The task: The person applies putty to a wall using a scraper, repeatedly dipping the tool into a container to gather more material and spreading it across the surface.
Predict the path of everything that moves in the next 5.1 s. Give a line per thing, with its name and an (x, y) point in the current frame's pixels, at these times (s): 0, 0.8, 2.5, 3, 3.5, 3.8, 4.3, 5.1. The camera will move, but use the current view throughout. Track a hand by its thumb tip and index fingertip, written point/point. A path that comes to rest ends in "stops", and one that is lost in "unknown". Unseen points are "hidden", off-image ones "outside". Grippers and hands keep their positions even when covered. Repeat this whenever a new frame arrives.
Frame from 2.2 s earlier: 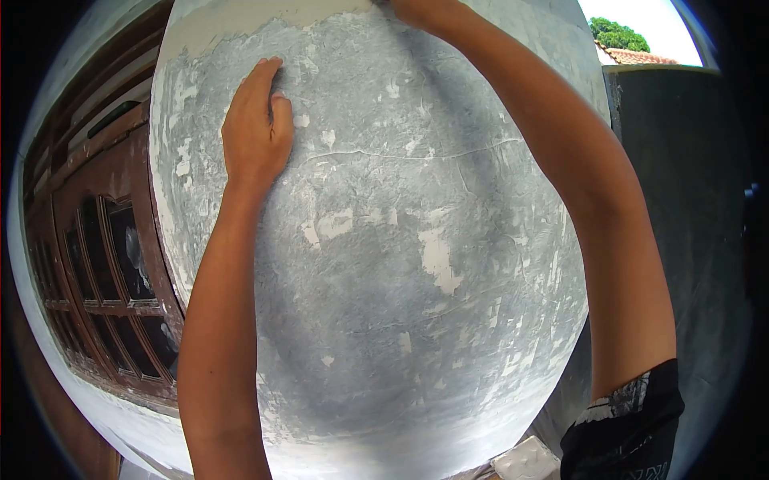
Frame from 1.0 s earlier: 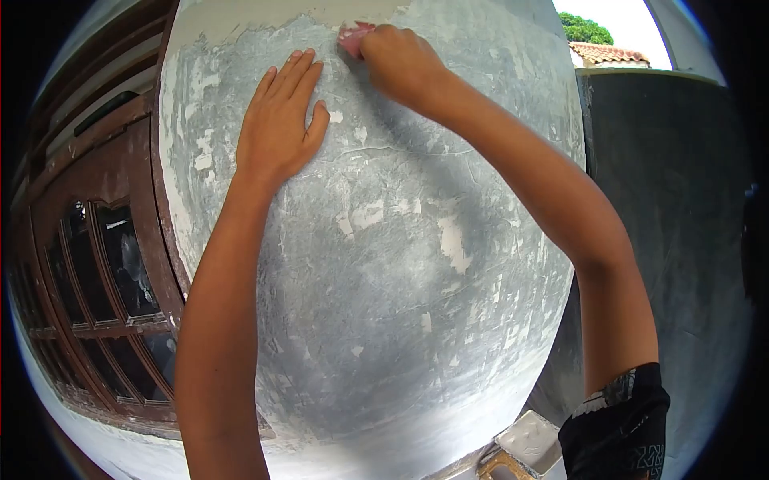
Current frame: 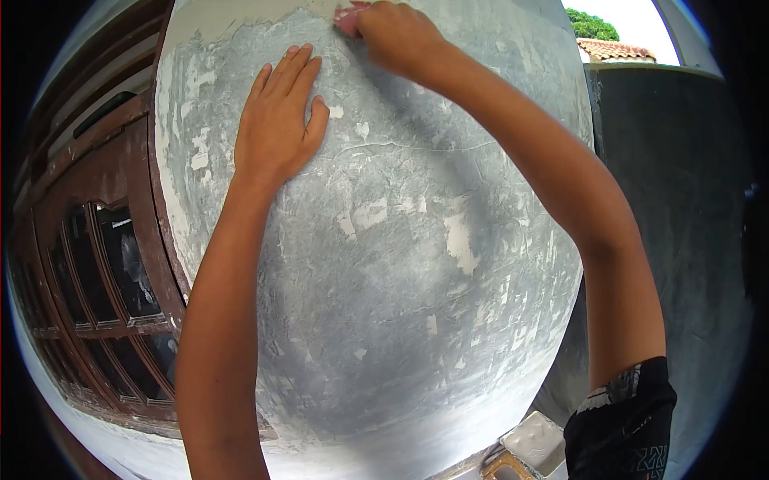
pink plastic putty scraper: (350, 19) hidden (405, 4) (396, 5) (409, 7) (435, 13) (414, 15) (393, 8)
right hand: (355, 26)/(361, 27) outside outside outside outside (439, 16)/(435, 13) (435, 31)/(428, 29) (401, 12)/(398, 10)

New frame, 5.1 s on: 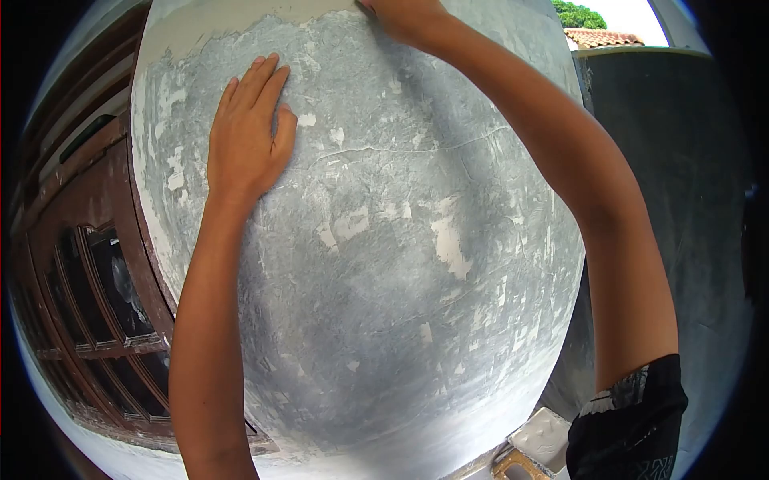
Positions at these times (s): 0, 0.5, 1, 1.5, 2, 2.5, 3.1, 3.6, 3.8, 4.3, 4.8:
pink plastic putty scraper: (365, 6) (342, 6) (377, 3) hidden hidden hidden (357, 3) (372, 8) (353, 18) (367, 21) (360, 32)
right hand: (373, 9)/(371, 7) (359, 13)/(354, 9) outside outside outside outside outside (375, 8)/(381, 7) (363, 38)/(370, 39) (391, 37)/(380, 35) (384, 45)/(359, 34)

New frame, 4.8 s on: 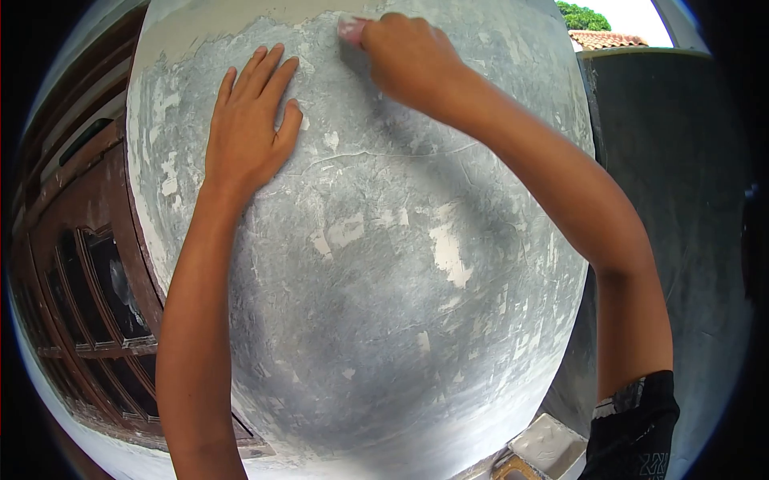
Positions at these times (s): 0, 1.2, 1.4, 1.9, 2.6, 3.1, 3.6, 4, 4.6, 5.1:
pink plastic putty scraper: (354, 32) (388, 3) (363, 36) (378, 36) (536, 327) (558, 384) (546, 442) (527, 464) (546, 456) outside
left hand: (283, 102)/(291, 59) (298, 79)/(303, 41) (298, 78)/(303, 40) (298, 77)/(305, 40) (467, 345)/(457, 310) (539, 382)/(532, 368) (528, 438)/(523, 432) (521, 463)/(517, 458) (522, 464)/(519, 460) (521, 468)/(517, 464)
right hand: (380, 45)/(354, 34) outside (387, 49)/(372, 43) (395, 54)/(390, 49) (543, 327)/(540, 341) (561, 387)/(556, 391) (547, 447)/(547, 449) (530, 468)/(529, 467) (543, 459)/(542, 462) outside

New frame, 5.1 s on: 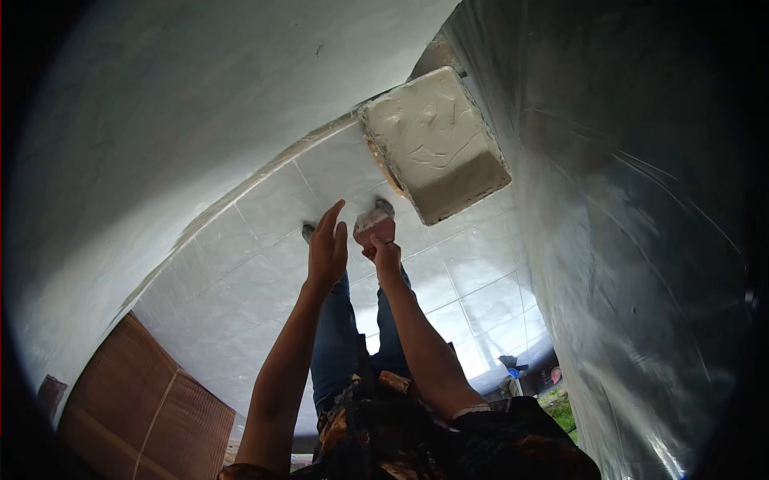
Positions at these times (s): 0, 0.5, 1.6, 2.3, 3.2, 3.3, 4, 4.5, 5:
pink plastic putty scraper: (375, 229) (418, 195) (408, 156) (415, 171) (358, 236) (331, 261) hidden hidden hidden
left hand: (342, 223)/(341, 201) (343, 230)/(342, 208) (342, 230)/(341, 209) (343, 232)/(342, 211) (170, 358)/(135, 272) (129, 435)/(69, 337) unknown
right hand: (371, 233)/(370, 238) (428, 202)/(428, 200) (414, 162)/(416, 155) (421, 169)/(418, 158) (386, 265)/(359, 193) (365, 302)/(333, 215) unknown

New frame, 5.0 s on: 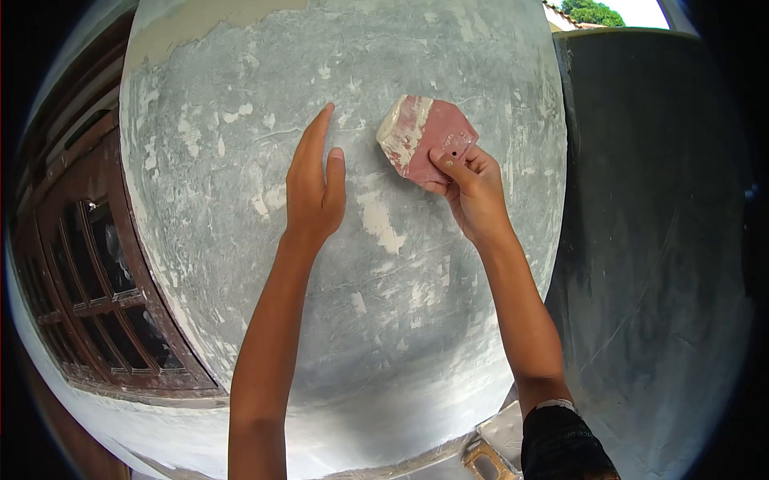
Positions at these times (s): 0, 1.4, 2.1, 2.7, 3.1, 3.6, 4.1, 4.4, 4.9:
pink plastic putty scraper: (425, 140) hidden (343, 2) outside (318, 10) outside outside outside (342, 5)
left hand: (334, 149)/(331, 109) (298, 47)/(291, 23) (290, 50)/(286, 27) (287, 52)/(281, 29) (288, 58)/(286, 28) (288, 66)/(288, 42) stops
right hand: (435, 150)/(426, 145) outside (351, 9)/(351, 12) outside (336, 15)/(336, 19) outside/(312, 1) outside (330, 5)/(333, 6) (348, 16)/(353, 17)

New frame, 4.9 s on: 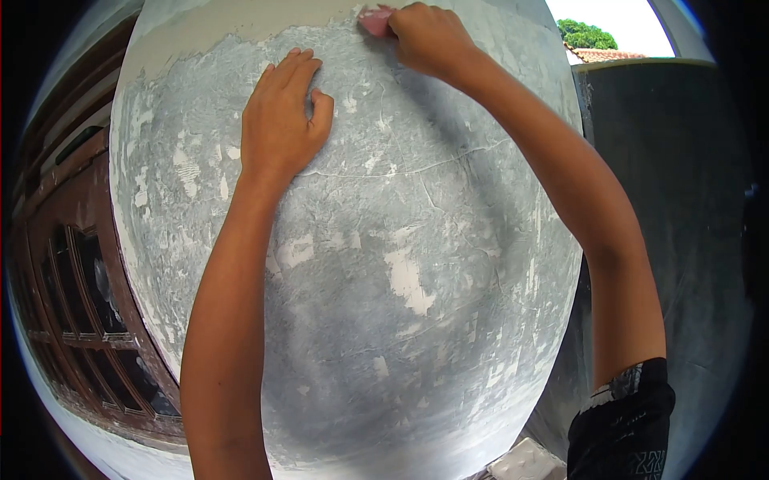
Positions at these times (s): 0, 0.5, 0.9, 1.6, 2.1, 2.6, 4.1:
pink plastic putty scraper: (377, 22) (380, 22) (383, 10) (371, 8) (368, 2) hidden hidden
right hand: (384, 35)/(388, 37) (394, 37)/(392, 39) (381, 1)/(391, 9) (370, 9)/(383, 11) outside outside outside

